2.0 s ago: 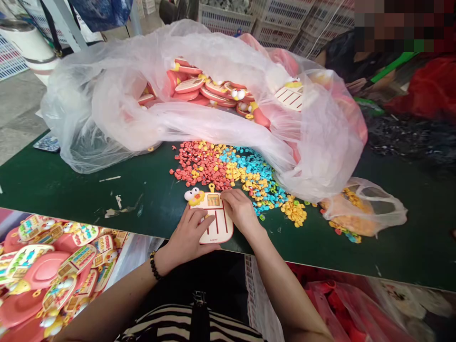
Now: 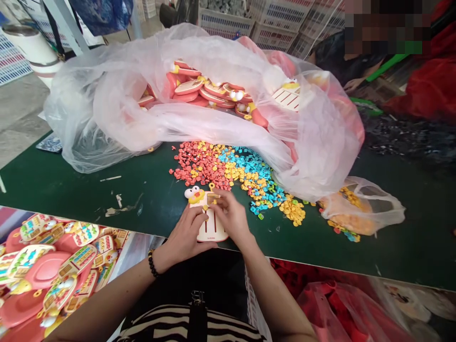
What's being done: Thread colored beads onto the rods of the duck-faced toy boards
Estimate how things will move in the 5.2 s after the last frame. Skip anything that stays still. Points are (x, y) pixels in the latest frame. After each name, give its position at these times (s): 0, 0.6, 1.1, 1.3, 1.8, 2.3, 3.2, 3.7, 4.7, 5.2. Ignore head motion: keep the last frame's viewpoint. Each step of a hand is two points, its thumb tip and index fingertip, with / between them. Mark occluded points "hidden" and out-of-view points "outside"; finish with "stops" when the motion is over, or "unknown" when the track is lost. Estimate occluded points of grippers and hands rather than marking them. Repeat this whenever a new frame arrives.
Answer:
left hand: (215, 242)/(210, 216) (218, 242)/(218, 217) (217, 242)/(217, 222) (216, 245)/(216, 223) (227, 243)/(229, 214) (224, 243)/(219, 209) (217, 241)/(214, 223) (219, 241)/(215, 208) (222, 243)/(218, 215) (220, 239)/(217, 215)
right hand: (214, 202)/(210, 192) (217, 211)/(217, 194) (216, 213)/(214, 203) (228, 206)/(219, 198) (241, 186)/(235, 183) (226, 195)/(221, 196) (224, 223)/(218, 217) (233, 216)/(223, 210) (227, 207)/(227, 199) (218, 219)/(214, 207)

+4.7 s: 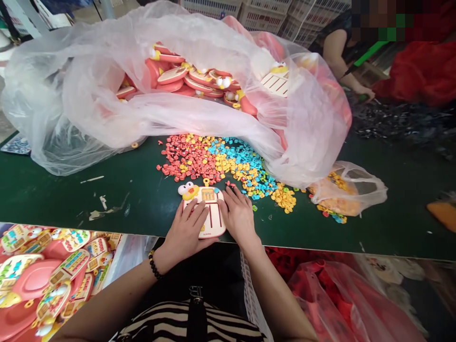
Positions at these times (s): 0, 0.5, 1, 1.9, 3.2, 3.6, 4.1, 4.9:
right hand: (219, 200)/(219, 192) (211, 213)/(206, 201) (234, 190)/(230, 186) (220, 195)/(214, 194) (218, 201)/(212, 190) (212, 201)/(209, 185) (220, 189)/(212, 186) (221, 203)/(211, 194)

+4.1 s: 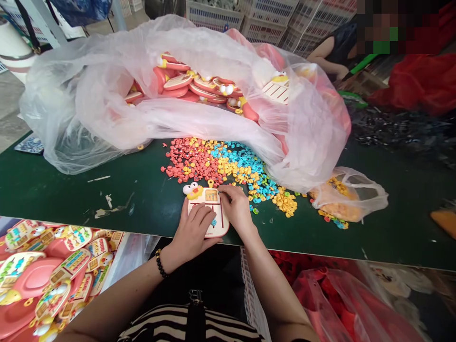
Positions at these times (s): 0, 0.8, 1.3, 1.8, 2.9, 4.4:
green bead: hidden hidden hidden (257, 210) (257, 211) (223, 226)
right hand: (222, 191)/(214, 188) (222, 205)/(213, 196) (244, 210)/(239, 200) (227, 192)/(219, 190) (256, 214)/(252, 210) (248, 198)/(242, 194)

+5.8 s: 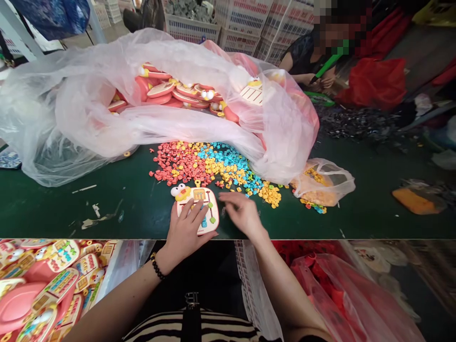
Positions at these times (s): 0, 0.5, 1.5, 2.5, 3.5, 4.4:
right hand: (229, 198)/(219, 196) (247, 187)/(244, 184) (209, 190)/(201, 188) (243, 172)/(240, 171) (264, 193)/(256, 190) (263, 200)/(261, 199)

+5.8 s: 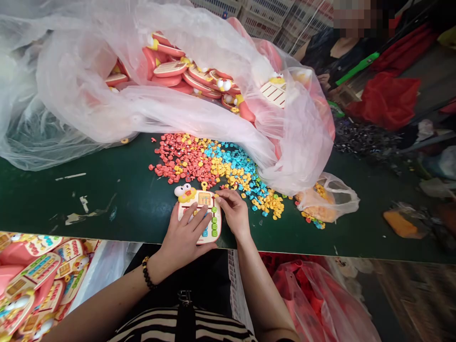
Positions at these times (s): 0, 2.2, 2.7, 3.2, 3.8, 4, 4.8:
duck-faced toy board: (199, 215) hidden hidden outside stops
duck-faced toy board: hidden hidden hidden hidden (172, 215) (176, 215) (209, 220)
left hand: (215, 242)/(213, 215) (256, 98)/(255, 95) unknown
right hand: (217, 196)/(215, 193) (229, 228)/(221, 224) (232, 227)/(225, 222) (229, 225)/(220, 219) (224, 186)/(220, 184) (224, 186)/(220, 182) (219, 216)/(215, 199)

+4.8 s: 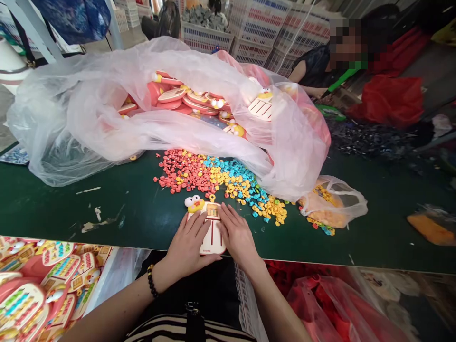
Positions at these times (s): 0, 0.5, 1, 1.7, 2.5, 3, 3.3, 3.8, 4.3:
left hand: (218, 254)/(212, 221) (213, 246)/(208, 212) (217, 252)/(210, 216) (215, 254)/(207, 216) (216, 253)/(201, 218) (213, 253)/(201, 218) (200, 247)/(190, 212) (208, 253)/(205, 219) (208, 257)/(208, 229)
right hand: (218, 222)/(213, 206) (205, 226)/(203, 202) (214, 226)/(213, 206) (214, 226)/(209, 209) (213, 226)/(207, 209) (213, 226)/(207, 210) (213, 226)/(207, 209) (229, 198)/(221, 197) (228, 190)/(223, 192)

